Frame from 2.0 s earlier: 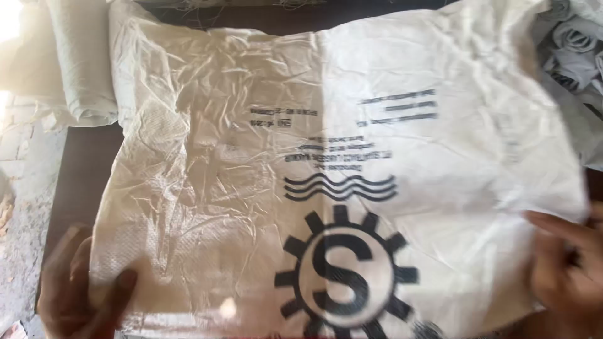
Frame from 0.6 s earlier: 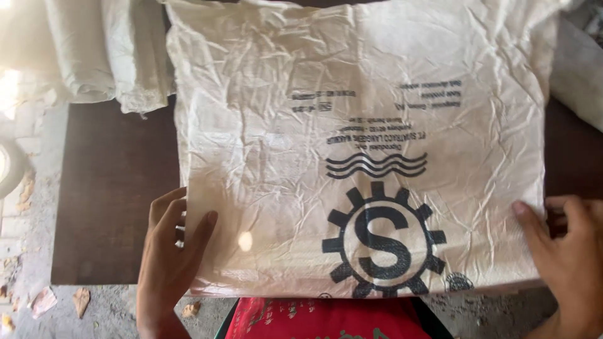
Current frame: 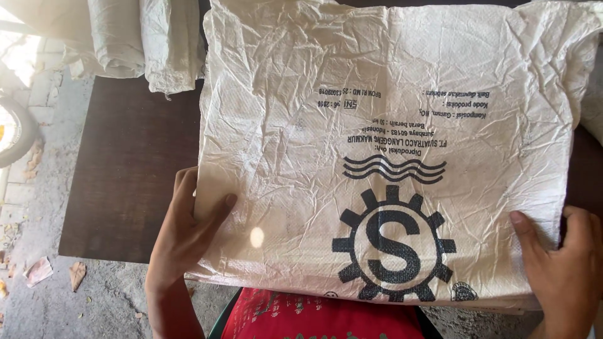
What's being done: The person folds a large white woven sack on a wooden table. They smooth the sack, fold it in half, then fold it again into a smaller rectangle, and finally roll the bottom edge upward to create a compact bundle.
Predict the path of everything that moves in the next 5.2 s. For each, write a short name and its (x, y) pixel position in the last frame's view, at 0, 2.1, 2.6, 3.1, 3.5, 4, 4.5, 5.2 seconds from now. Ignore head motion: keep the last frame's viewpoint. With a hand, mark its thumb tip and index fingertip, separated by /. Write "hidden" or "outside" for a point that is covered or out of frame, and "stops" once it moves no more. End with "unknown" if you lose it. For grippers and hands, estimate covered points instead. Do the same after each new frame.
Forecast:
white woven sack with gear logo: (386, 151) (413, 150) (401, 151) (402, 147) (398, 138) (401, 135) (401, 129) (403, 137)
left hand: (229, 195)/(222, 176) (234, 180)/(218, 146) (225, 207)/(203, 190) (234, 274)/(240, 236) (227, 234)/(230, 227) (236, 264)/(244, 225) (235, 249)/(239, 215) (235, 246)/(249, 229)

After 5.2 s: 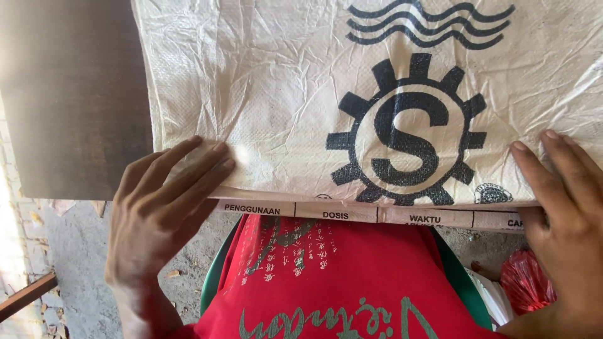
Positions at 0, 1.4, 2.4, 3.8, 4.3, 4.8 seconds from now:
white woven sack with gear logo: (415, 14) outside outside (375, 49) stops
left hand: (219, 190)/(229, 168) (221, 175)/(226, 147) (240, 217)/(241, 161) unknown
right hand: (531, 201)/(520, 148) (487, 202)/(488, 165) (500, 218)/(487, 170) outside outside outside

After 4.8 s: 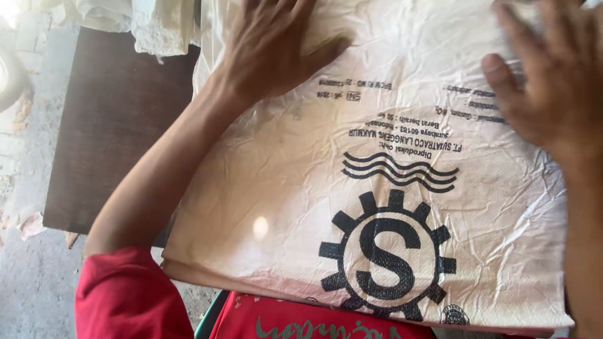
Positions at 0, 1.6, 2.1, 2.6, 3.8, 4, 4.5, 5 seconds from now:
plain white woven sack: (162, 24) outside outside hidden (349, 119) (373, 115) (401, 112) (404, 125)
left hand: (346, 46)/outside outside outside outside (244, 18)/outside outside (414, 155)/(418, 101) (384, 68)/(396, 1)
right hand: (484, 63)/(504, 2) (475, 62)/(497, 11) (471, 61)/(496, 14) (475, 71)/(515, 11) (439, 270)/(417, 224) (459, 259)/(437, 227) (412, 274)/(394, 237) (370, 291)/(359, 237)

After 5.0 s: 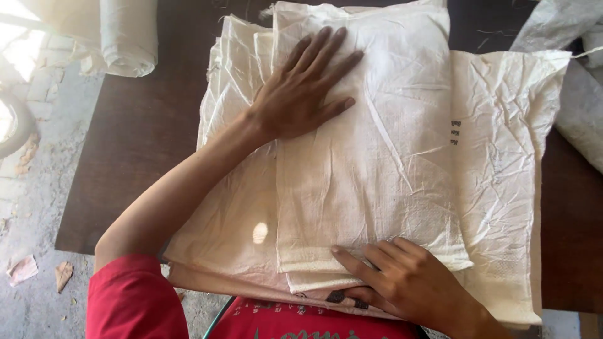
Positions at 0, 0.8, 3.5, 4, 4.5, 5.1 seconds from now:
plain white woven sack: (366, 146) (372, 123) hidden (392, 166) (385, 145) (381, 159)
left hand: (351, 101)/(358, 49) (285, 274)/(281, 222) (108, 199)/(163, 192) (228, 122)/(221, 91) (208, 116)/(215, 63) (228, 180)/(212, 120)
right hand: (347, 295)/(336, 246) (351, 254)/(359, 240) unknown

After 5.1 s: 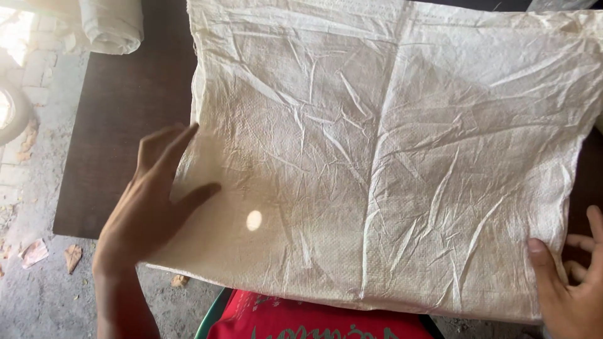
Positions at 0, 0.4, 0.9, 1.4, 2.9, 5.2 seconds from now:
white woven sack with gear logo and GARAM print: (111, 24) (111, 24) (111, 24) (111, 24) (88, 36) (318, 148)
left hand: (218, 186)/(198, 124) (208, 187)/(188, 142) (245, 328)/(259, 247) (189, 269)/(238, 240) (123, 54)/(47, 20) (281, 222)/(293, 222)
right hand: (530, 241)/(594, 215) (515, 242)/(566, 220) (407, 316)/(416, 250) (404, 303)/(390, 262) (430, 255)/(415, 219) unknown

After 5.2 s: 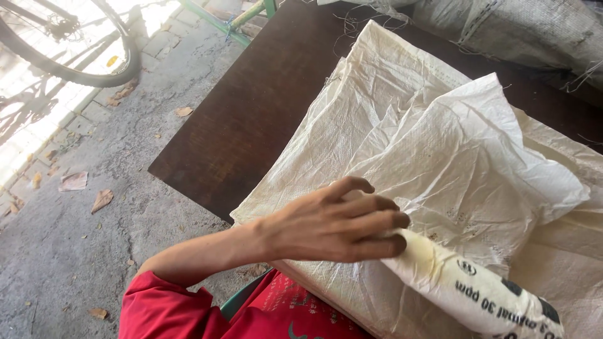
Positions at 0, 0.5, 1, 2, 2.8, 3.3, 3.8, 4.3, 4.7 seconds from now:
white woven sack with gear logo and GARAM print: (466, 198) (465, 211) (461, 213) (432, 169) (394, 159) (393, 163) (392, 162) (447, 193) (470, 204)
left hand: (382, 238)/(402, 242) (375, 247)/(359, 249) (347, 253)/(378, 247) (270, 225)/(262, 201) (251, 223)/(250, 206) (256, 248)/(258, 217) (256, 238)/(269, 203) (260, 229)/(271, 199) (266, 223)/(282, 193)

